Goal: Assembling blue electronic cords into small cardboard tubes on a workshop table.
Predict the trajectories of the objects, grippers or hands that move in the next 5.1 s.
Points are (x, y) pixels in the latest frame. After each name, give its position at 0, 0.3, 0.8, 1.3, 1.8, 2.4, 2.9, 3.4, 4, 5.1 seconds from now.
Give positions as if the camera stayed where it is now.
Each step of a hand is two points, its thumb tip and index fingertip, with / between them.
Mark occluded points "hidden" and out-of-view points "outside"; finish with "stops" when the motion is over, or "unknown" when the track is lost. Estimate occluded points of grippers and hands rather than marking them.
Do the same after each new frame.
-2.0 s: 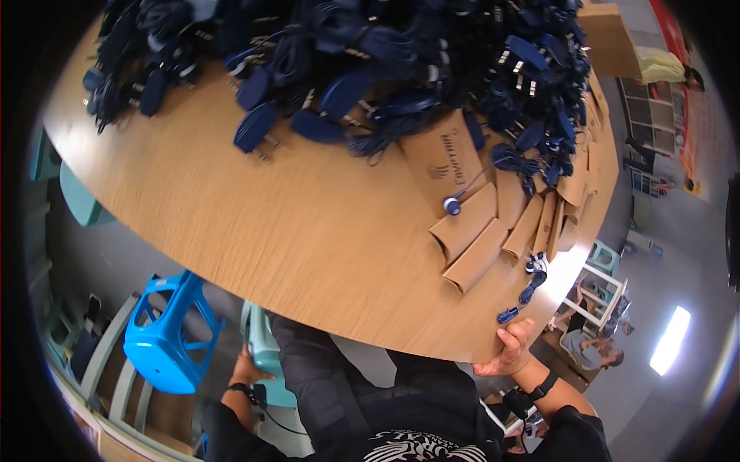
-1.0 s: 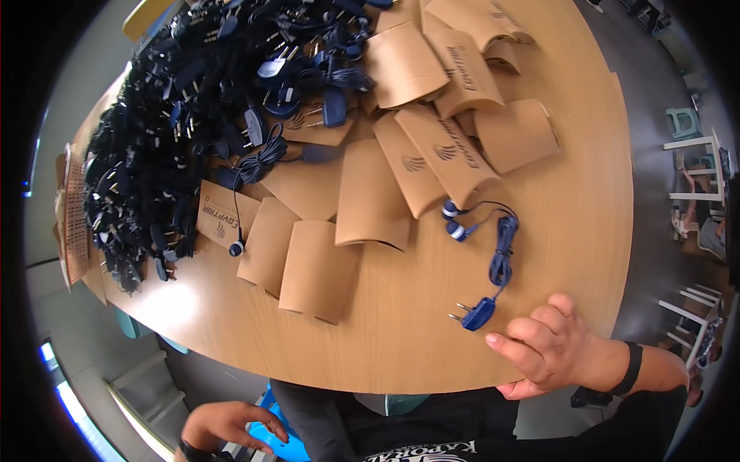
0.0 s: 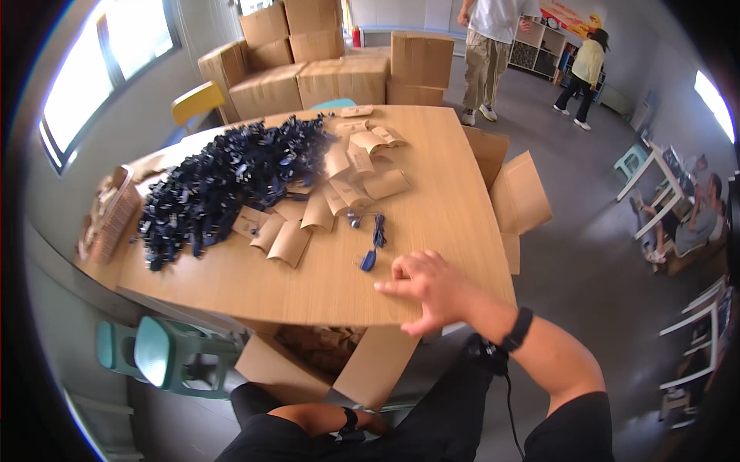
green plastic stool: (393, 412) (393, 421) (362, 422) (362, 407) stops
large open cardboard box: (324, 358) (324, 358) (324, 358) (324, 358) (324, 358) (337, 359) (339, 357) stops
small brown cardboard sleeve: (289, 243) (289, 243) (289, 243) (290, 233) (296, 261) (291, 269) (291, 269) (291, 269) (317, 273) (327, 369)
blue bundled earphone cord: (377, 236) (377, 236) (377, 236) (376, 218) (370, 277) (385, 271) (385, 271) (385, 271) (391, 264) (361, 371)
left hand: (395, 432)/(395, 435) (398, 447)/(397, 448) (351, 420)/(345, 419) (303, 258)/(289, 237) (299, 274)/(277, 233) (304, 347)/(304, 352) (356, 359)/(362, 363) (292, 285)/(283, 260) (314, 299)/(311, 260) (342, 370)/(340, 353)
right hand: (410, 328)/(384, 290) (420, 338)/(386, 297) (418, 324)/(392, 283) (367, 259)/(379, 244) (383, 335)/(389, 315) (380, 343)/(389, 340) (444, 365)/(444, 356) (403, 325)/(405, 320) (401, 278)/(407, 272) (357, 383)/(356, 362)

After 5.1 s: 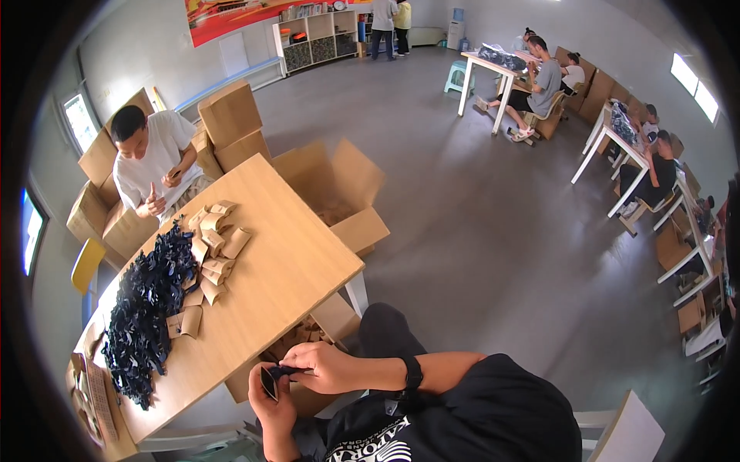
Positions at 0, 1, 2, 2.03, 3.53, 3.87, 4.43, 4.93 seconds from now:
small brown cardboard sleeve: (271, 382) (255, 323) (259, 332) (261, 332) (253, 343) (253, 343) (249, 340) (250, 335)
blue bundled earphone cord: (289, 370) (223, 281) (203, 315) (203, 315) (233, 347) (236, 344) (244, 339) hidden
left hand: (283, 378)/(272, 368) (278, 326)/(268, 314) (276, 334)/(260, 318) (278, 335)/(262, 318) (279, 351)/(265, 325) (281, 353)/(267, 328) (273, 343)/(263, 325) (272, 335)/(266, 321)
right hand: (293, 379)/(282, 366) (230, 291)/(228, 270) (224, 310)/(214, 296) (224, 310)/(214, 298) (250, 336)/(237, 337) (254, 338)/(239, 335) (257, 343)/(247, 336) (258, 337)/(247, 329)

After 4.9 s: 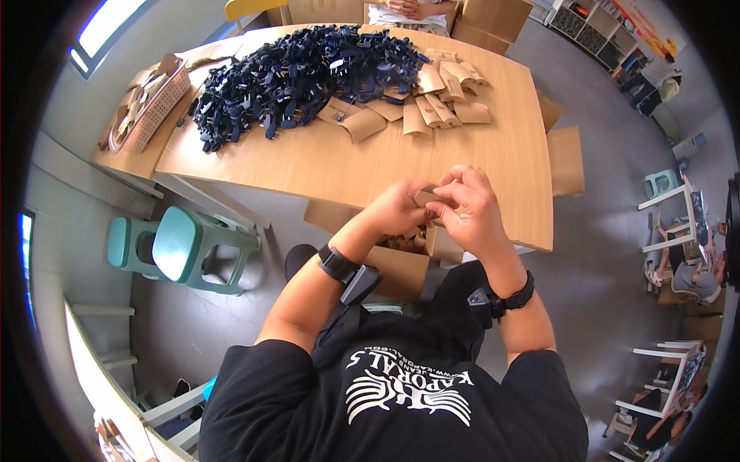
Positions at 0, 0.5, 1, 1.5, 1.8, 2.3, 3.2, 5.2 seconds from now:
small brown cardboard sleeve: (427, 198) (426, 196) (426, 192) (429, 191) (433, 190) (430, 194) (436, 189) (435, 297)
left hand: (440, 216)/(445, 199) (433, 217)/(444, 199) (437, 215)/(443, 198) (440, 208)/(446, 197) (447, 210)/(451, 202) (444, 210)/(448, 199) (446, 201)/(454, 194) (439, 281)/(458, 289)
right hand: (435, 208)/(438, 193) (431, 208)/(430, 197) (429, 207)/(434, 202) (435, 201)/(443, 191) (437, 205)/(445, 197) (433, 205)/(441, 196) (441, 196)/(451, 182) (433, 314)/(437, 270)

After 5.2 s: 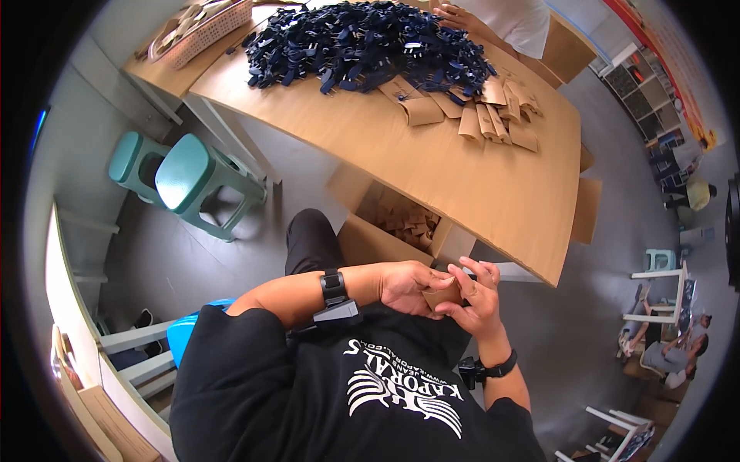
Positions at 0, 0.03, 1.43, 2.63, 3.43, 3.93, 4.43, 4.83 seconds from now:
blue bundled earphone cord: hidden hidden (357, 52) (478, 192) (451, 244) (449, 244) (481, 260) (491, 265)
left hand: (451, 279)/(465, 292) (451, 277)/(467, 289) (374, 83)/(377, 64) (491, 171)/(498, 166) (452, 244)/(453, 226) (449, 251)/(453, 240) (468, 183)/(462, 166) (422, 132)/(417, 117)
right hand: (436, 310)/(452, 268) (437, 311)/(454, 268) (472, 294)/(473, 287) (478, 268)/(492, 251) (453, 259)/(456, 249) (457, 259)/(467, 241) (471, 263)/(485, 255) (478, 271)/(491, 259)

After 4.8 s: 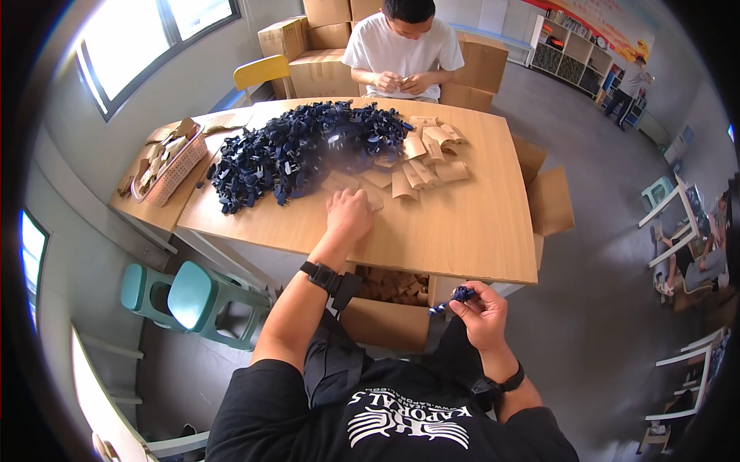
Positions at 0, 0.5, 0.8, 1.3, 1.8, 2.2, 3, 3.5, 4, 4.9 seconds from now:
small brown cardboard sleeve: (368, 200) (412, 245) (427, 288) (431, 308) (432, 320) (432, 319) (432, 275) (437, 246) stops
blue bundled earphone cord: (461, 296) (491, 286) (501, 298) (477, 319) (451, 329) (438, 322) (437, 272) hidden hidden hidden
left hand: (370, 209)/(362, 198) (416, 261)/(423, 233) (439, 301)/(442, 280) (446, 323)/(447, 299) (442, 337)/(450, 310) (445, 345)/(453, 312) (448, 299)/(456, 272) (448, 260)/(452, 250) stops
right hand: (452, 305)/(459, 291) (479, 294)/(491, 275) (481, 301)/(506, 287) (456, 324)/(483, 313) (440, 336)/(449, 322) (452, 328)/(445, 316) (448, 282)/(446, 269) (438, 253)/(443, 248) (440, 257)/(444, 250) (437, 255)/(449, 251)

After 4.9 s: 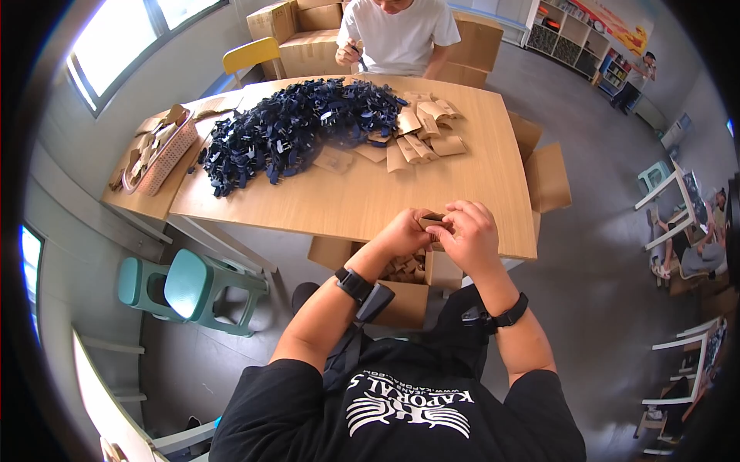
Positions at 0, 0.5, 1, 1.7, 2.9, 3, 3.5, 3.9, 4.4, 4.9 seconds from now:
small brown cardboard sleeve: (334, 159) (334, 159) (334, 159) (334, 159) (334, 159) (334, 159) (339, 162) (345, 159) (343, 105) (438, 182)
blue bundled earphone cord: hidden hidden hidden hidden hidden hidden hidden (345, 144) (350, 135) (468, 226)
left hand: (441, 234)/(447, 229) (444, 233)/(446, 227) (431, 219)/(444, 221) (426, 227)/(445, 223) (386, 256)/(387, 264) (398, 271)/(400, 273) (338, 175)/(348, 146) (339, 170)/(344, 156) (353, 113)/(340, 106) (452, 192)/(456, 185)
right hand: (434, 229)/(446, 225) (437, 229)/(446, 224) (443, 230)/(440, 222) (444, 232)/(440, 229) (446, 320)/(450, 282) (459, 311)/(466, 279) (485, 310)/(485, 297) (494, 314)/(493, 309) (484, 300)/(483, 295) (453, 225)/(460, 201)

